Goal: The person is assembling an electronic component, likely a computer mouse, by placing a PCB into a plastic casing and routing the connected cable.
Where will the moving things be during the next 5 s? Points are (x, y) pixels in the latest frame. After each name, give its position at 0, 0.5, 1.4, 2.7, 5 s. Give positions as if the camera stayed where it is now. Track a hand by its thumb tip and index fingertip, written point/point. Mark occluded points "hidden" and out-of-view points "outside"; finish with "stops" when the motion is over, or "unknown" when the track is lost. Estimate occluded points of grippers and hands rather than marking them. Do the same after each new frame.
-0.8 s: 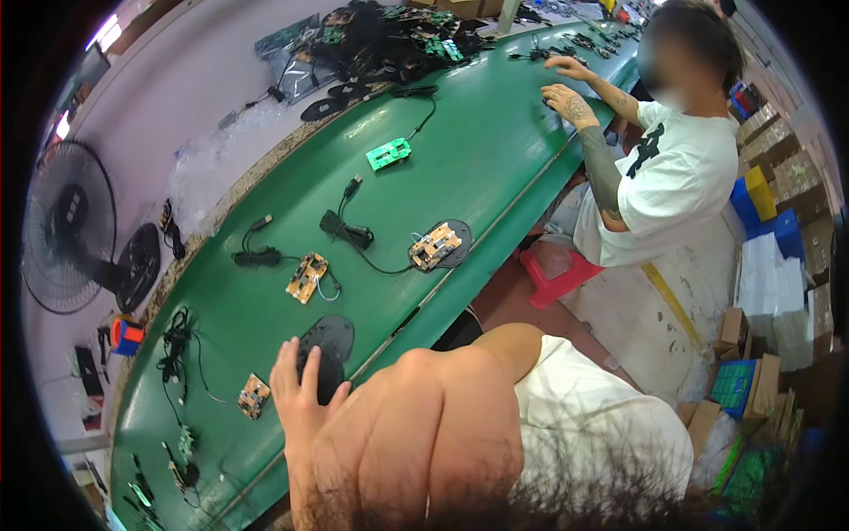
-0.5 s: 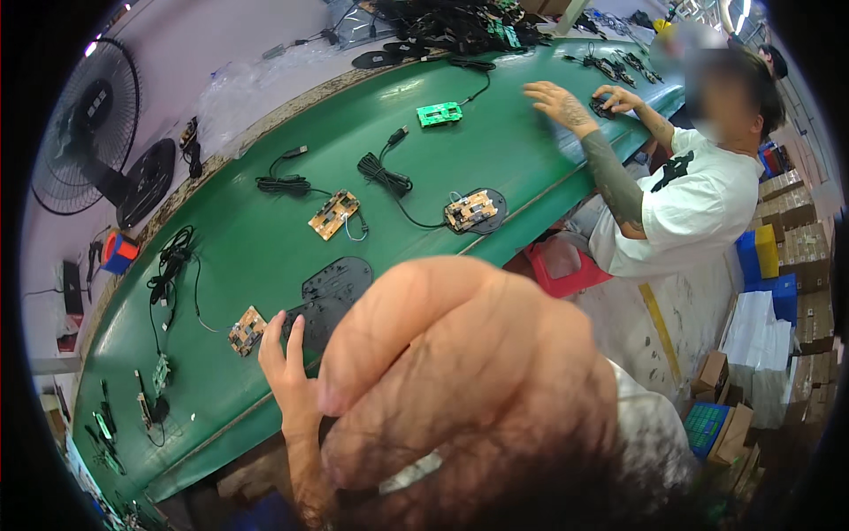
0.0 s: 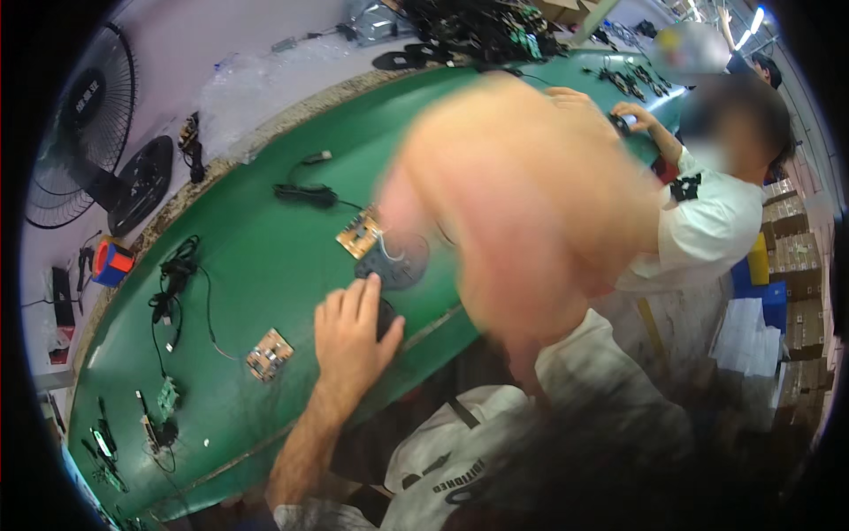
black plastic mouse base: (395, 260) (396, 264) (396, 264) (395, 280) (444, 274)
small clear plastic lens: hidden hidden hidden (396, 261) (443, 266)
left hand: (399, 322)/(379, 275) (393, 350)/(383, 310) (387, 334)/(379, 299) (375, 342)/(377, 310) (376, 331)/(367, 298)
right hand: (411, 183)/(416, 177) (344, 66)/(351, 62) (332, 92)/(330, 90) (393, 270)/(393, 265) (475, 167)/(466, 138)

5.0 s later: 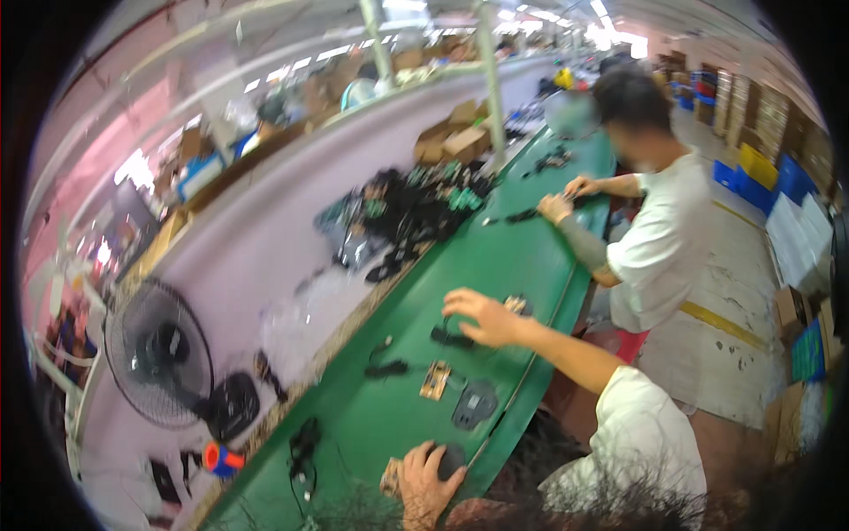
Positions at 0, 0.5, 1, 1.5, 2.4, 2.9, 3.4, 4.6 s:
black plastic mouse base: (447, 462) (454, 474) hidden hidden hidden (448, 438) (445, 445) (444, 438)
black plastic mouse base: (475, 405) (475, 405) (475, 405) (475, 405) (475, 405) (475, 405) (475, 405) (463, 388)
small clear plastic lens: hidden hidden hidden hidden hidden (486, 394) (448, 438) (443, 436)
left hand: (463, 467)/(445, 448) (469, 482)/(453, 465) (452, 473)/(444, 453) (439, 468)/(433, 454) (442, 442)/(433, 432) (450, 452)/(432, 434) stops
right hand: (467, 326)/(449, 311) (367, 283)/(363, 276) (340, 296)/(340, 295) (347, 343)/(348, 342) (499, 385)/(498, 380) (488, 393)/(486, 388) (454, 437)/(454, 432) (480, 402)/(472, 346)

